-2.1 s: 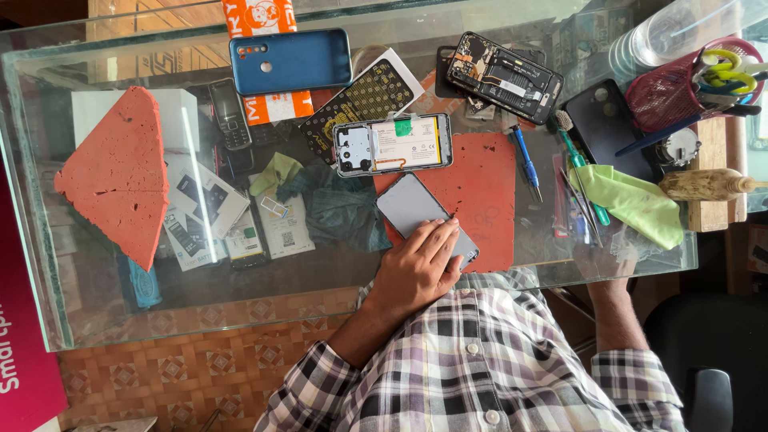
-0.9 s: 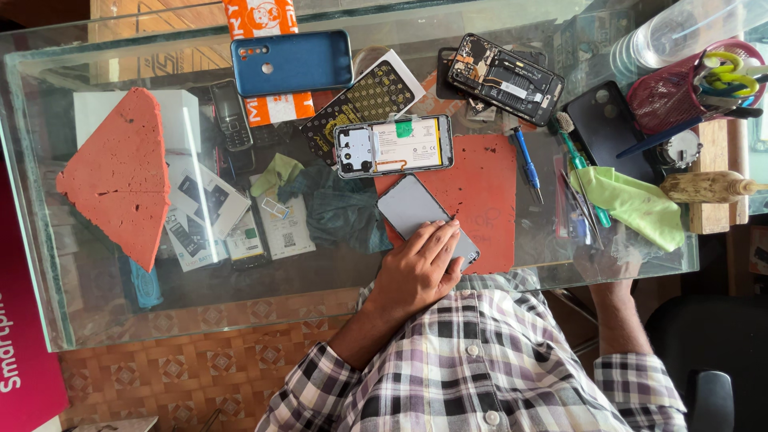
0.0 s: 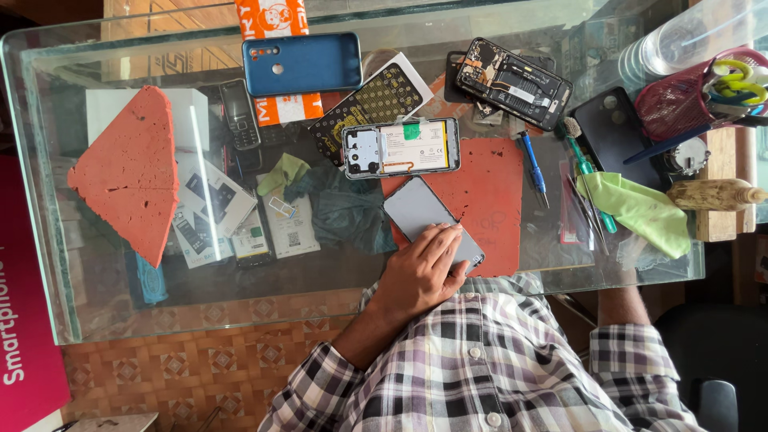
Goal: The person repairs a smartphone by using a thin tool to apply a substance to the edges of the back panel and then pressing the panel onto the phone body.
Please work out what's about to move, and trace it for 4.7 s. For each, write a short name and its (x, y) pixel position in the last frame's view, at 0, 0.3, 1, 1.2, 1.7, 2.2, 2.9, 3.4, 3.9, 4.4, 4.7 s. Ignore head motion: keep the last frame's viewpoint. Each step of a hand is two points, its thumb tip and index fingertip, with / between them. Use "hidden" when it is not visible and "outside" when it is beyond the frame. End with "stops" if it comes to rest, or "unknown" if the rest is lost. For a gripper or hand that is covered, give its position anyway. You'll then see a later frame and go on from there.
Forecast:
gray phone back panel: (434, 227) (435, 231) (436, 235) (436, 235) (433, 237) (435, 230) (464, 227) (470, 192) (470, 188) stops
thin metal spatula tool: hidden hidden (663, 313) (643, 268) (509, 276) (524, 277) (545, 267) (541, 264) (527, 265) (521, 263) (520, 259)
left hand: (463, 260)/(456, 232) (456, 238)/(456, 220) (446, 219)/(439, 218) (424, 214)/(417, 224) (415, 237)/(380, 208) (464, 276)/(433, 223) (490, 296)/(484, 238) (491, 252)/(478, 221) (496, 243)/(496, 207) (496, 239)/(494, 202) (497, 237)/(493, 201)
right hand: (628, 207)/(629, 197) (576, 222)/(593, 206) (625, 313)/(601, 314) (609, 265)/(582, 268) (496, 260)/(489, 234) (510, 259)/(499, 241) (525, 241)/(530, 225) (521, 241)/(522, 224) (514, 233)/(512, 214) (508, 236)/(508, 213) (507, 233)/(508, 209)

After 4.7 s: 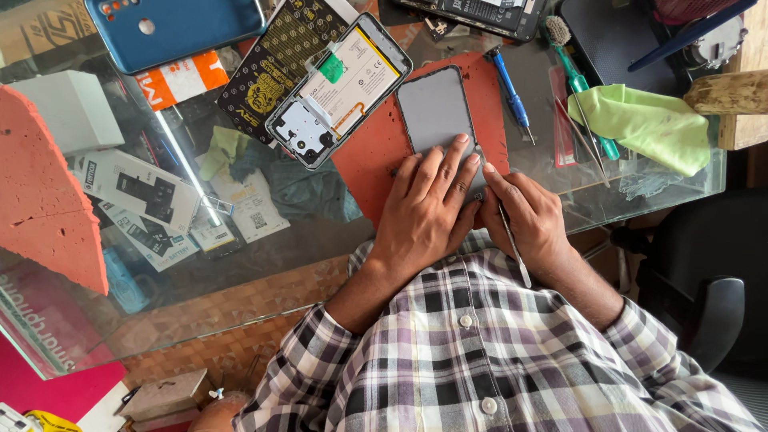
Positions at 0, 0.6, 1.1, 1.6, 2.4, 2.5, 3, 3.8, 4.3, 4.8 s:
gray phone back panel: (442, 134) (441, 136) (439, 139) (439, 139) (438, 139) (439, 140) (438, 138) (447, 141) (450, 154) (449, 148)
thin metal spatula tool: (505, 223) (505, 223) (508, 222) (501, 220) (503, 216) (507, 216) (504, 213) (517, 223) (516, 215) (514, 206)
left hand: (478, 200)/(470, 155) (475, 202)/(468, 158) (473, 204)/(466, 159) (474, 205)/(465, 161) (472, 206)/(465, 160) (472, 205)/(465, 161) (472, 206)/(465, 162) (474, 196)/(467, 167) (468, 188)/(468, 171) (470, 185)/(468, 166)
right hand: (490, 191)/(487, 165) (489, 189)/(484, 167) (488, 184)/(485, 162) (486, 185)/(480, 163) (485, 176)/(481, 158) (488, 175)/(484, 158) (486, 175)/(480, 157) (493, 181)/(489, 167) (493, 176)/(489, 158) (491, 169)/(486, 150)

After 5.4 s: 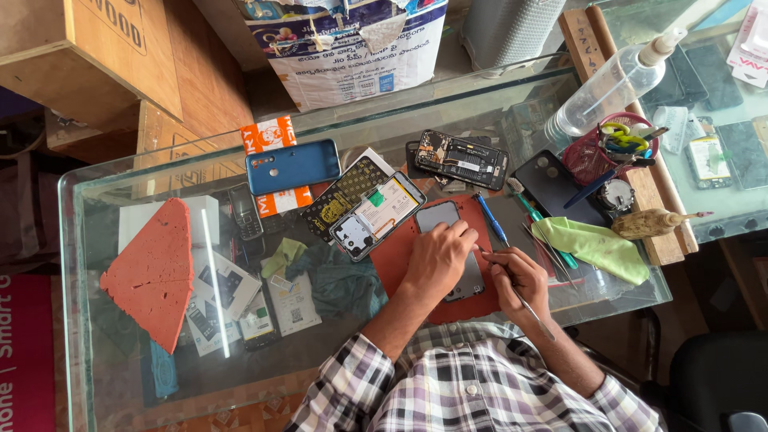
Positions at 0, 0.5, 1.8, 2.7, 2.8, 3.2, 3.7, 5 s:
thin metal spatula tool: (516, 294) (509, 301) (505, 295) (496, 293) stops
left hand: (473, 244)/(465, 242) (467, 230)/(459, 232) (464, 271)/(453, 265) (457, 272)/(446, 265) (455, 274)/(455, 253) (458, 283)/(462, 245) (459, 283)/(460, 248) (461, 283)/(463, 258)
right hand: (501, 266)/(487, 257) (492, 272)/(481, 264) (477, 261)/(480, 253) stops

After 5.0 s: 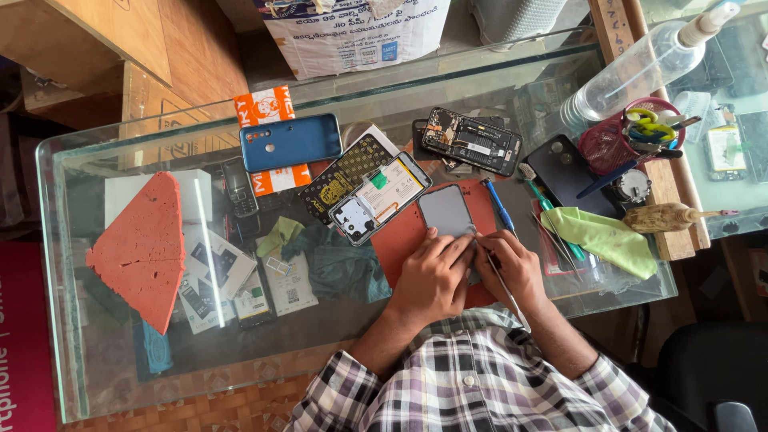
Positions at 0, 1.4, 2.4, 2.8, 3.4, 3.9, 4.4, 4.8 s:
thin metal spatula tool: (502, 283) (505, 274) (501, 277) (499, 272) (500, 272) (504, 269) (499, 267) (511, 261)
right hand: (479, 250)/(480, 240) (481, 242)/(481, 231) (478, 244)/(479, 236) (477, 240)/(476, 231) (474, 239)/(475, 231) (478, 235)/(479, 227) (473, 235)/(472, 226) (484, 227)/(482, 217)

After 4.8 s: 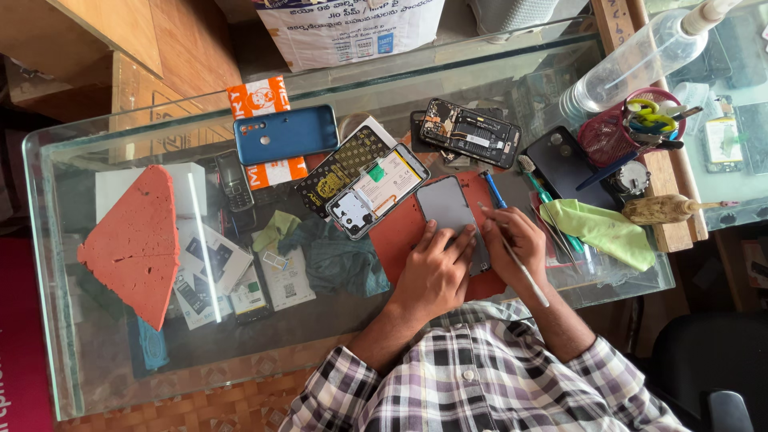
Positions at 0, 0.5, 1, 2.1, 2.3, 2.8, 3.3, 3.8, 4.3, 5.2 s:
gray phone back panel: (452, 227) (454, 230) (457, 237) (462, 250) stops
thin metal spatula tool: (514, 256) (507, 269) (493, 283) (524, 274) (518, 282) (508, 293) (511, 292) (507, 289) (507, 290) (504, 284)
left hand: (465, 269)/(469, 241) (465, 270)/(457, 255) (458, 281)/(449, 257) (489, 269)/(460, 199) (482, 273)/(463, 221) (481, 280)/(476, 242) (483, 280)/(474, 237) stops
right hand: (487, 221)/(485, 211) (488, 235)/(488, 224) (476, 257)/(474, 242) (501, 246)/(500, 240) (491, 254)/(493, 248) (486, 261)/(493, 255) (488, 258)/(495, 254) (485, 257)/(491, 250) (487, 259)/(491, 251) (484, 255)/(486, 244)

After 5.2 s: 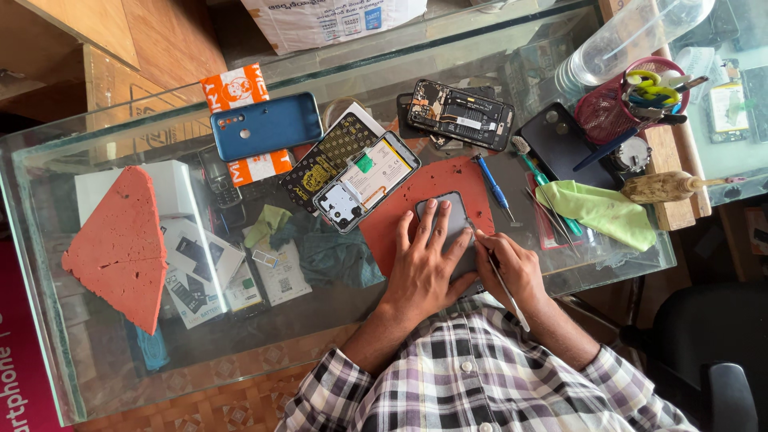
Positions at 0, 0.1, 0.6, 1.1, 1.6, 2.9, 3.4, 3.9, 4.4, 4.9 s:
thin metal spatula tool: (499, 277) (504, 277) (499, 276) (499, 277) (515, 268) (498, 274) (502, 273) stops
right hand: (479, 247)/(480, 237) (480, 245)/(484, 238) (479, 244)/(480, 236) (477, 246)/(479, 238) (482, 236)/(482, 220) (477, 241)/(478, 237) (479, 239)/(482, 240) (479, 236)/(479, 232) stops

